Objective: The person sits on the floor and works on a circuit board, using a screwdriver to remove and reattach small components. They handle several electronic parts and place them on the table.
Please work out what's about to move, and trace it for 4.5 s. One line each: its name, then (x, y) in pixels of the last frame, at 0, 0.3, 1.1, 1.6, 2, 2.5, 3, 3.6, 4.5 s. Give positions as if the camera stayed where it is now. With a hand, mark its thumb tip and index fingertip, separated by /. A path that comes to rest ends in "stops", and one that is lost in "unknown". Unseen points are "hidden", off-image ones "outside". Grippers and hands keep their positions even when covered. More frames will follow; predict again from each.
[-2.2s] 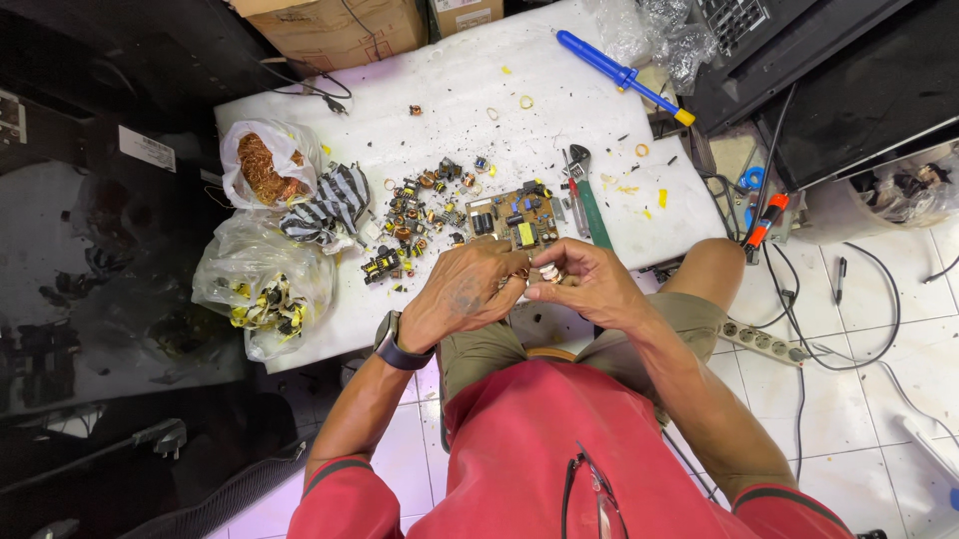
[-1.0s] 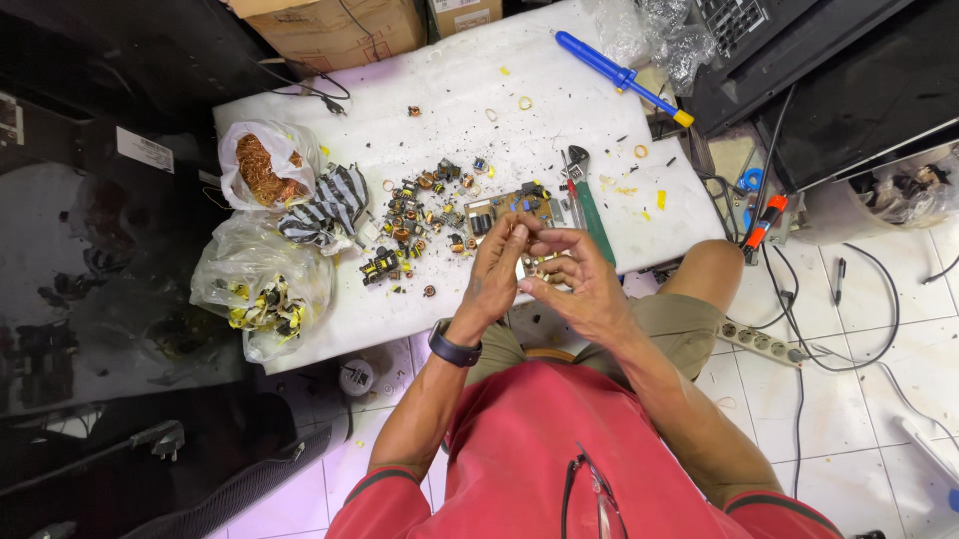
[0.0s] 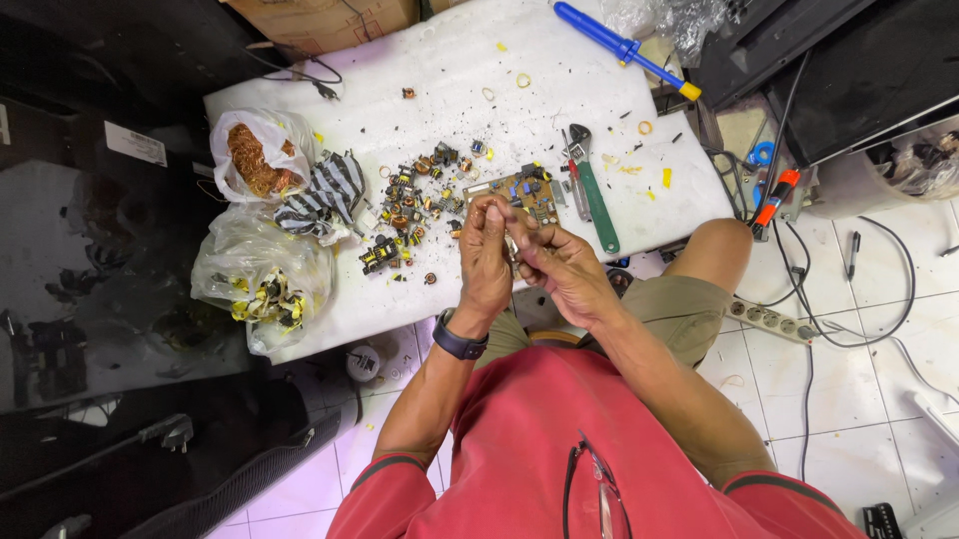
small white coil bobbin: (518, 252) (518, 248) (549, 260) (537, 260) (533, 266) (540, 263) (545, 253) (535, 251) (549, 251)
tangle of copper wire: (503, 225) (497, 224) hidden hidden (506, 262) (505, 233) (501, 227) (492, 232) (480, 239)
left hand: (491, 207)/(512, 211) (478, 207)/(498, 210) (490, 221)/(514, 225) (523, 263)/(516, 273) (518, 266)/(505, 272) (524, 232)/(502, 236) (513, 238)/(508, 218) (491, 223)/(521, 240) (446, 200)/(471, 215)
right hand: (528, 247)/(525, 245) (531, 259)/(523, 243) (536, 269)/(533, 247) (539, 263)/(535, 251) (534, 268)/(528, 264) (525, 273)/(529, 238) (530, 254)/(534, 242) (542, 243)/(530, 239) (540, 257)/(560, 242)

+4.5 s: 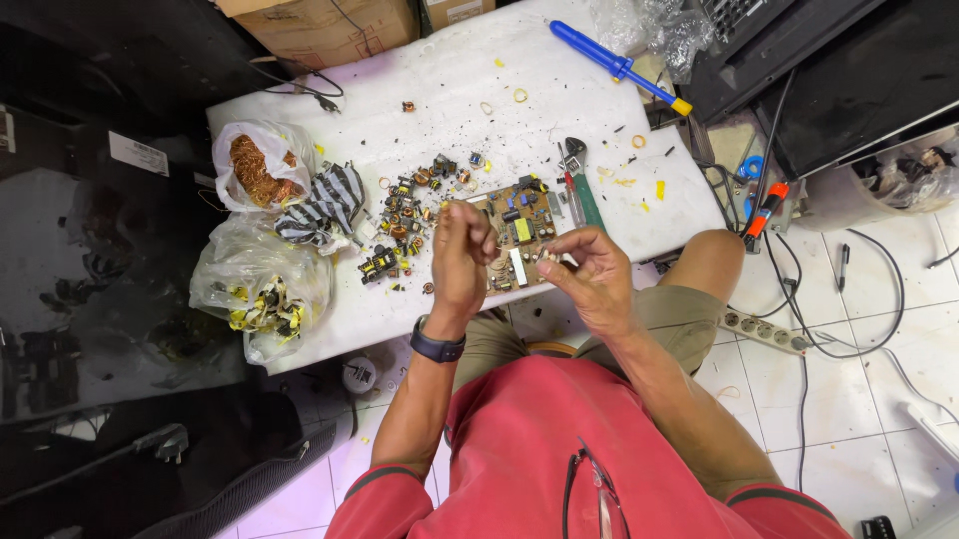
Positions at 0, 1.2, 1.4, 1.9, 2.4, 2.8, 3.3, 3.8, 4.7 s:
small white coil bobbin: (550, 258) (594, 216) (577, 286) (559, 301) (555, 259) (559, 246) (563, 252) (549, 274) (525, 282)
tangle of copper wire: (482, 244) (520, 274) (483, 235) (505, 259) (522, 266) (519, 259) (522, 275) (527, 288) (514, 274)
left hand: (450, 206)/(474, 221) (543, 272)/(542, 273) (483, 213)/(494, 217) (495, 224)/(502, 234) (545, 263)/(544, 267) (539, 248)/(544, 250) (549, 269)/(537, 272) (541, 281)/(524, 295) (502, 242)/(507, 260)
right hand: (541, 263)/(561, 248) (592, 223)/(601, 209) (553, 283)/(558, 282) (533, 296)/(537, 294) (559, 263)/(555, 235) (553, 255)/(559, 231) (553, 260)/(559, 237) (551, 258)/(540, 264) (531, 269)/(524, 278)

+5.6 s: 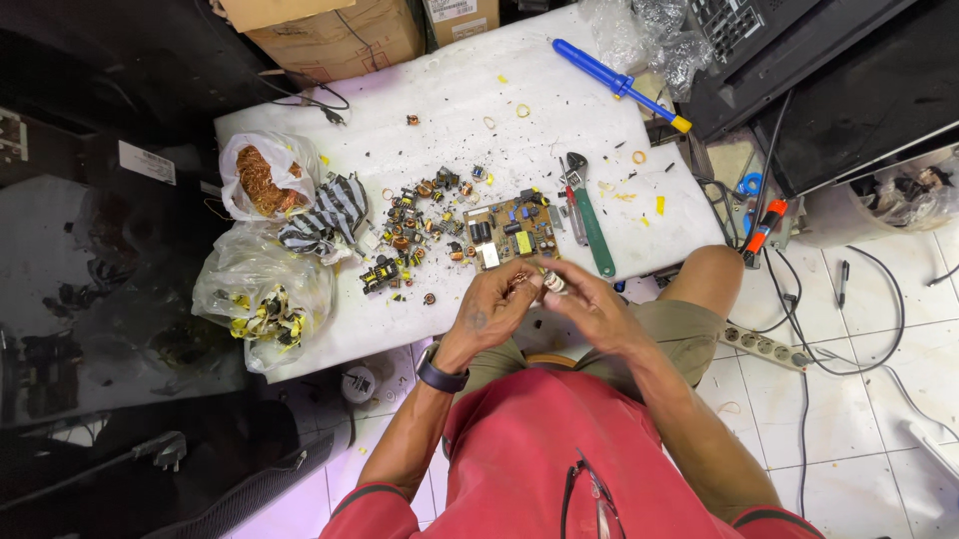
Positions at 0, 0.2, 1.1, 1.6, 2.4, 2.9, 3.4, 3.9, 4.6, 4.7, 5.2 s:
small white coil bobbin: (553, 281) (542, 280) (530, 295) (515, 298) (516, 293) (535, 291) (542, 293) (543, 293) (553, 282) (558, 283) (560, 290)
tangle of copper wire: (518, 280) (517, 279) (489, 277) (499, 273) (493, 268) (514, 268) (516, 284) (520, 299) (518, 283) (518, 291) (508, 286)
left hand: (536, 280)/(545, 285) (530, 274)/(540, 272) (504, 257)/(504, 277) (480, 234)/(494, 262) (454, 232)/(479, 254) (530, 257)/(532, 251) (534, 291)/(533, 288) (541, 290)/(554, 275) (534, 293)/(540, 272) (534, 296)/(537, 288) (524, 292)/(519, 296)
right hand: (547, 290)/(536, 274) (547, 275)/(531, 281) (523, 301)/(523, 283) (516, 310)/(522, 285) (518, 298)/(511, 285) (528, 297)/(534, 288) (544, 296)/(545, 288) (553, 276)/(548, 310) (545, 288)/(552, 271) (540, 288)/(550, 260) (545, 297)/(550, 284)

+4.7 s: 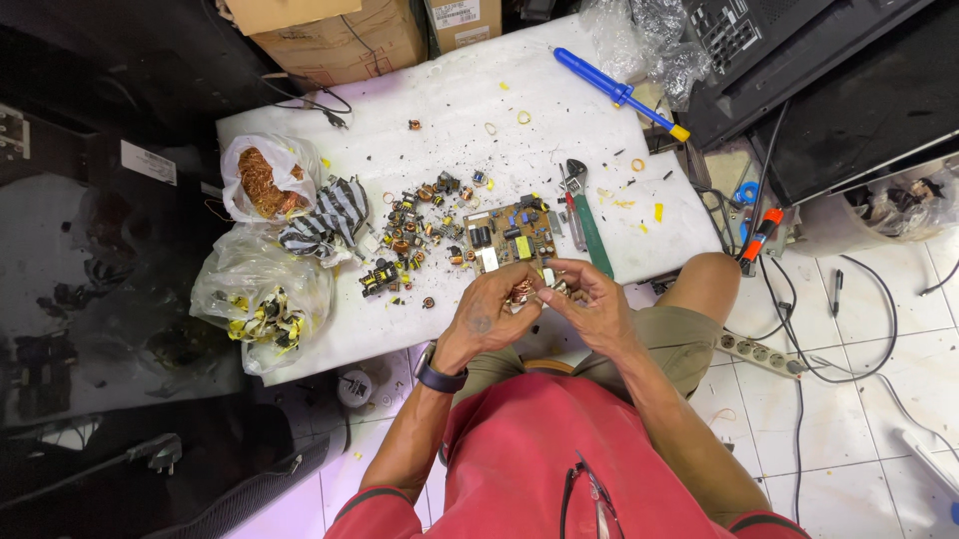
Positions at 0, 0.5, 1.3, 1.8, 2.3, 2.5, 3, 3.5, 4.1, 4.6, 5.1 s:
small white coil bobbin: (559, 287) (561, 295) (552, 296) (552, 299) (557, 296) (562, 292) (564, 304) (562, 297) (546, 297) (540, 289) (543, 280)
tangle of copper wire: (520, 295) (510, 290) (512, 278) (514, 272) (510, 277) (510, 277) (500, 274) (485, 266) (516, 301) (495, 291) (486, 282)
left hand: (536, 300)/(539, 292) (526, 296)/(521, 300) (535, 271)/(525, 291) (534, 265)/(525, 270) (511, 253)/(510, 266) (505, 250)/(502, 263) (504, 254)/(494, 260) (502, 263)/(490, 262) (533, 305)/(526, 319) (520, 295)/(511, 306) (511, 286)/(506, 296)
right hand: (541, 292)/(551, 265) (546, 301)/(551, 289) (538, 302)/(542, 278) (533, 305)/(553, 291) (535, 302)/(551, 285) (542, 293)/(551, 277) (541, 310)/(553, 297) (533, 301)/(542, 288) (529, 307)/(529, 263) (524, 302)/(527, 279) (522, 293)/(528, 266)

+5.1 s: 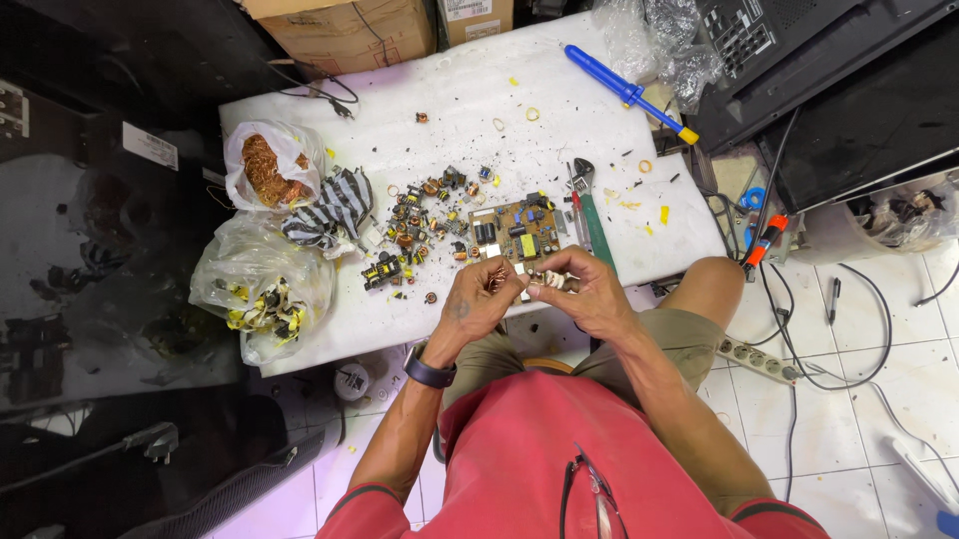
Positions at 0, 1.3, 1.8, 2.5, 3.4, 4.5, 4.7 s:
small white coil bobbin: (553, 279) (554, 237) (528, 247) (531, 265) (527, 278) (540, 252) (537, 254)
tangle of copper wire: (496, 279) (477, 234) (502, 227) (487, 233) (485, 265) (485, 272) (481, 277)
left hand: (521, 283)/(516, 293) (516, 225)/(489, 240) (508, 203)/(501, 204) (470, 210)/(476, 221) (501, 271)/(499, 246) (515, 269)/(518, 266) (517, 269)/(519, 265)
right hand: (531, 291)/(538, 265) (527, 240)/(549, 231) (506, 250)/(521, 235) (502, 268)/(509, 254) (503, 283)/(511, 263) (527, 265)/(533, 239) (529, 268)/(531, 241)

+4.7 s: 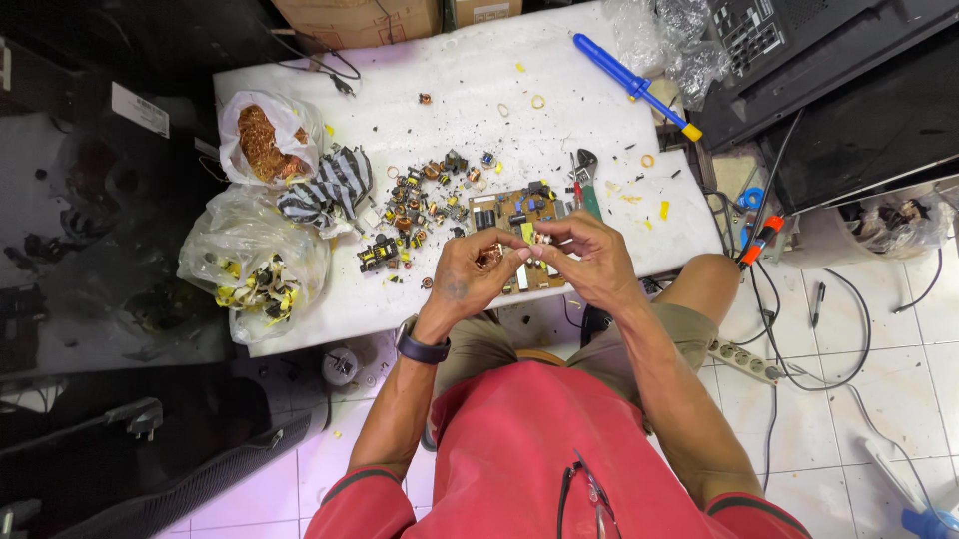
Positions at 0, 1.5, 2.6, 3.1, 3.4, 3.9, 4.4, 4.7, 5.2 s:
small white coil bobbin: (544, 238) (523, 279) (528, 276) (538, 251) (547, 255) (548, 257) (553, 256) (559, 270) (548, 274)
tangle of copper wire: (489, 258) (471, 222) (438, 221) (495, 265) (501, 269) (492, 270) (483, 262) (488, 264) (486, 240)
left hand: (525, 251)/(527, 248) (468, 199)/(490, 205) (439, 198)/(466, 210) (515, 253)/(525, 256) (527, 264)/(522, 267) (515, 262)/(515, 267) (506, 252)/(506, 255) (510, 255)/(508, 262) (520, 226)/(501, 233)
right hand: (535, 252)/(539, 225) (514, 281)/(510, 277) (518, 285)/(510, 275) (541, 253)/(538, 236) (535, 263)/(542, 237) (528, 263)/(537, 230) (534, 264)/(532, 245) (528, 282)/(531, 249) (522, 279)/(538, 265)

